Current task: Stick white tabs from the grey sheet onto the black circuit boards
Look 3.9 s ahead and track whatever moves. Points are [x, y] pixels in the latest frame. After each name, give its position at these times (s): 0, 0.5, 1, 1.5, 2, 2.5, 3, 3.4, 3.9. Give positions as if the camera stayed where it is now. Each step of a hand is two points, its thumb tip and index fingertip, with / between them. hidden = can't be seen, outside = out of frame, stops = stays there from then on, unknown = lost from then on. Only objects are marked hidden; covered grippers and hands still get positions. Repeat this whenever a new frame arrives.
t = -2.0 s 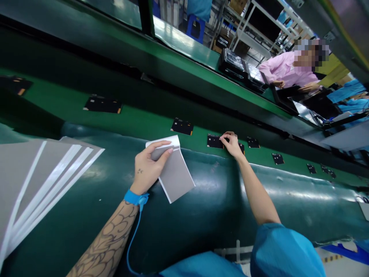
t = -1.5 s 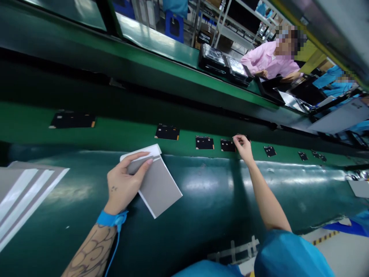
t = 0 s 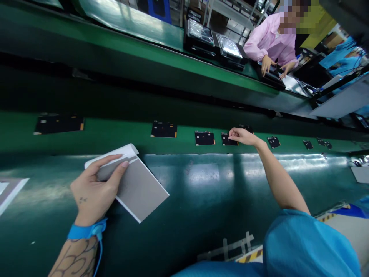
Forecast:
grey sheet of tabs with white backing: [134, 183] [134, 184] [134, 184] [191, 172] [193, 173] [188, 171] [183, 171] stops
left hand: [126, 163]/[118, 155] [126, 163]/[117, 155] [126, 163]/[117, 155] [192, 155]/[192, 149] [195, 154]/[197, 148] [186, 153]/[186, 147] [179, 153]/[177, 147] [179, 153]/[177, 147] [183, 153]/[184, 147]
right hand: [229, 138]/[230, 138] [231, 139]/[233, 139] [232, 138]/[238, 135] [222, 148]/[221, 143] [203, 155]/[199, 151] [209, 145]/[208, 145] [226, 136]/[227, 137] [231, 133]/[234, 133] [190, 154]/[185, 150]

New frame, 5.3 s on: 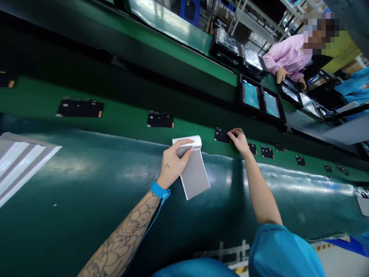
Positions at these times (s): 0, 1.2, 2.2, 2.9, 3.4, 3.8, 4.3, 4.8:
grey sheet of tabs with white backing: [193, 168] [195, 169] [193, 167] [184, 168] [182, 168] [181, 164] [182, 165] [185, 167]
left hand: [192, 148]/[192, 143] [193, 149]/[194, 141] [192, 149]/[191, 146] [184, 153]/[182, 147] [179, 150]/[178, 144] [178, 148]/[174, 142] [178, 147]/[174, 141] [182, 149]/[178, 143]
right hand: [228, 132]/[228, 134] [197, 148]/[195, 146] [237, 136]/[237, 138] [198, 147]/[197, 144] [181, 148]/[180, 147] [199, 130]/[200, 131] [207, 124]/[208, 127] [210, 127]/[211, 125]

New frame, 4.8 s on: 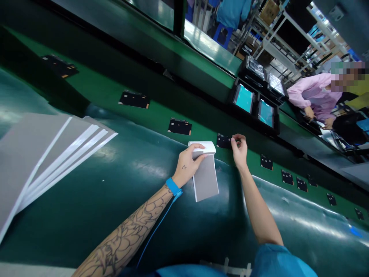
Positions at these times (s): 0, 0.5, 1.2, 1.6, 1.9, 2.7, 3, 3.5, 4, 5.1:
grey sheet of tabs with white backing: [205, 171] [204, 171] [208, 167] [205, 169] [197, 168] [176, 159] [176, 159] [176, 160] [176, 159] [180, 166]
left hand: [205, 154]/[203, 148] [203, 154]/[204, 149] [204, 153]/[203, 144] [203, 152]/[202, 144] [193, 152]/[192, 144] [170, 142]/[169, 135] [170, 142]/[169, 135] [170, 143]/[170, 135] [172, 143]/[169, 136] [180, 149]/[181, 141]
right hand: [232, 139]/[232, 137] [205, 152]/[205, 151] [235, 140]/[234, 142] [235, 143]/[235, 144] [242, 140]/[244, 139] [171, 140]/[170, 139] [172, 140]/[171, 138] [173, 143]/[171, 142] [220, 134]/[221, 137] [183, 148]/[181, 145]

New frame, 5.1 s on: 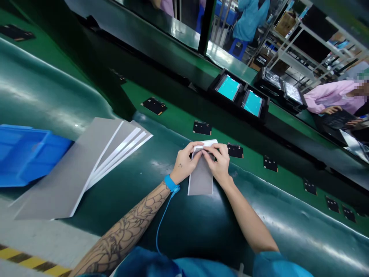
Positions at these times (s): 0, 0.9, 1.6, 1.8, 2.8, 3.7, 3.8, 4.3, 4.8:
right hand: [205, 152]/[203, 149] [242, 148]/[242, 149] [249, 149]/[250, 148] [243, 147]/[242, 146] [220, 137]/[220, 138] [231, 138]/[231, 139] [232, 138]/[232, 139] [234, 137]/[238, 135] [200, 151]/[197, 147]

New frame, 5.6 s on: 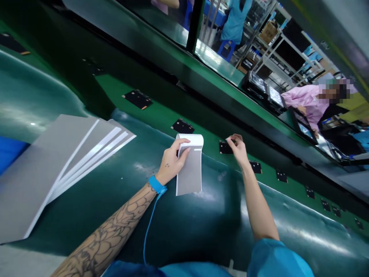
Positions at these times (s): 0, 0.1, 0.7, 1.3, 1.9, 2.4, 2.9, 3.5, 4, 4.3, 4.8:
grey sheet of tabs with white backing: [190, 165] [190, 166] [189, 166] [190, 168] [181, 162] [180, 161] [181, 162] [181, 161] [180, 162] [181, 162] [185, 166]
left hand: [189, 149]/[190, 143] [189, 150]/[191, 146] [189, 150]/[191, 147] [192, 152]/[190, 145] [185, 145]/[184, 139] [184, 143]/[181, 138] [183, 143]/[182, 138] [182, 144]/[180, 138] [182, 144]/[180, 138] [182, 144]/[180, 138] [189, 147]/[188, 143]
right hand: [227, 140]/[225, 141] [231, 142]/[230, 145] [231, 147]/[230, 148] [237, 144]/[238, 144] [195, 144]/[192, 142] [194, 144]/[190, 142] [193, 146]/[190, 145] [218, 138]/[218, 141] [219, 141]/[220, 143] [220, 142]/[223, 144] [200, 150]/[199, 147]

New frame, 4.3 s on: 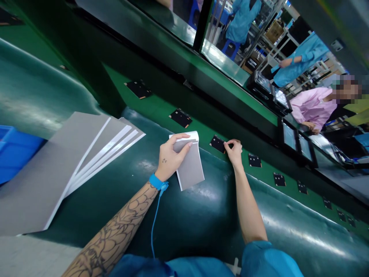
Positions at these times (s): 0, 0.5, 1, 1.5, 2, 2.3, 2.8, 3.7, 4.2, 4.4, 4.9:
grey sheet of tabs with white backing: [189, 161] [192, 165] [192, 165] [192, 164] [192, 164] [192, 164] [192, 165] [193, 165] [193, 166] [193, 166] [194, 169]
left hand: [190, 143]/[188, 138] [196, 147]/[196, 142] [196, 147]/[197, 143] [196, 147]/[196, 142] [196, 147]/[196, 142] [196, 147]/[195, 141] [196, 147]/[196, 142] [197, 147]/[196, 142] [198, 148]/[196, 143] [197, 147]/[195, 142] [199, 151]/[194, 145]
right hand: [225, 142]/[228, 144] [207, 150]/[206, 146] [203, 148]/[203, 148] [204, 148]/[202, 146] [203, 149]/[202, 148] [204, 149]/[202, 147] [204, 149]/[203, 148] [204, 149]/[201, 148] [204, 150]/[202, 149] [210, 149]/[209, 151] [252, 158]/[250, 159]

